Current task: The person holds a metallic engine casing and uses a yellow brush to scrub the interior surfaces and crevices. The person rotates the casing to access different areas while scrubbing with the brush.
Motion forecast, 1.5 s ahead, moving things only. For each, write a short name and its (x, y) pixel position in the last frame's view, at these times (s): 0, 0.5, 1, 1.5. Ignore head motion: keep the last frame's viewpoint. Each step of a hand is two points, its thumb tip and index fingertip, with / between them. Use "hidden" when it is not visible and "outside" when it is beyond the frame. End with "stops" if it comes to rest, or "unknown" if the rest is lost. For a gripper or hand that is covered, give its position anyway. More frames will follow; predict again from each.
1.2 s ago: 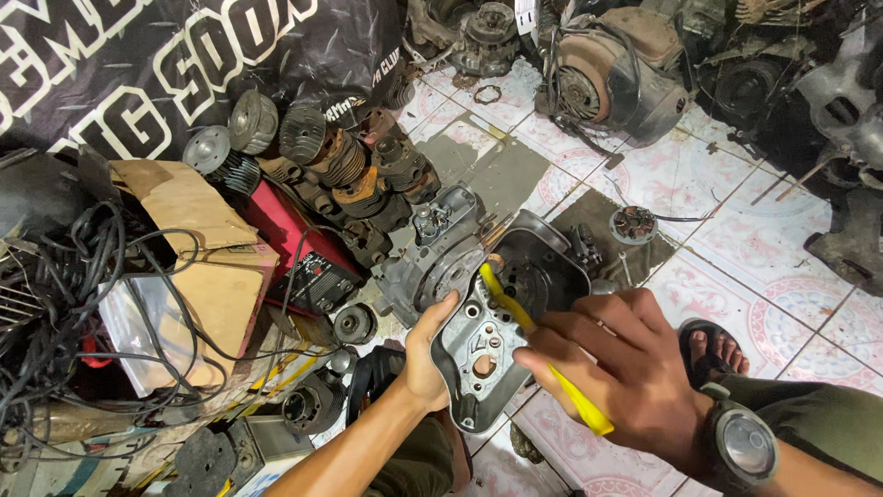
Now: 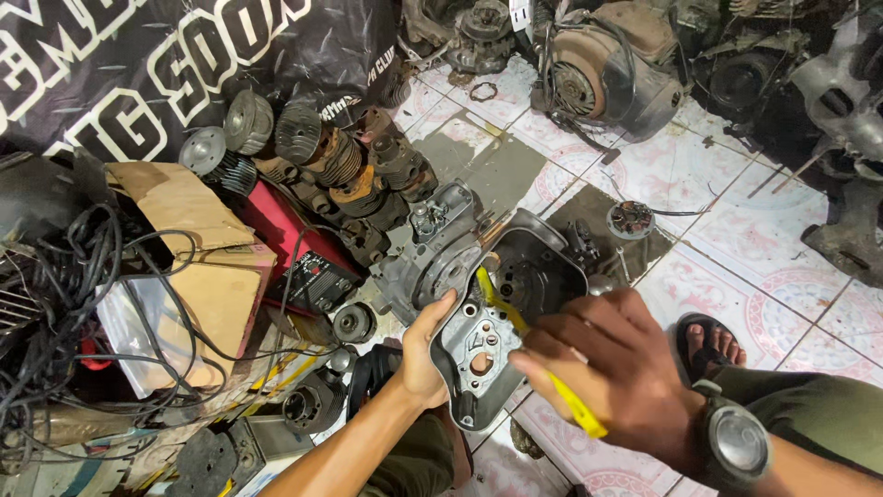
yellow brush: (533, 345) (570, 330) (563, 324) (572, 322)
left hand: (452, 300)/(493, 309) (443, 297)/(523, 312) (445, 299)/(521, 311) (448, 307)/(517, 320)
right hand: (511, 361)/(534, 359) (541, 335)/(560, 318) (541, 330)/(550, 316) (555, 339)/(558, 319)

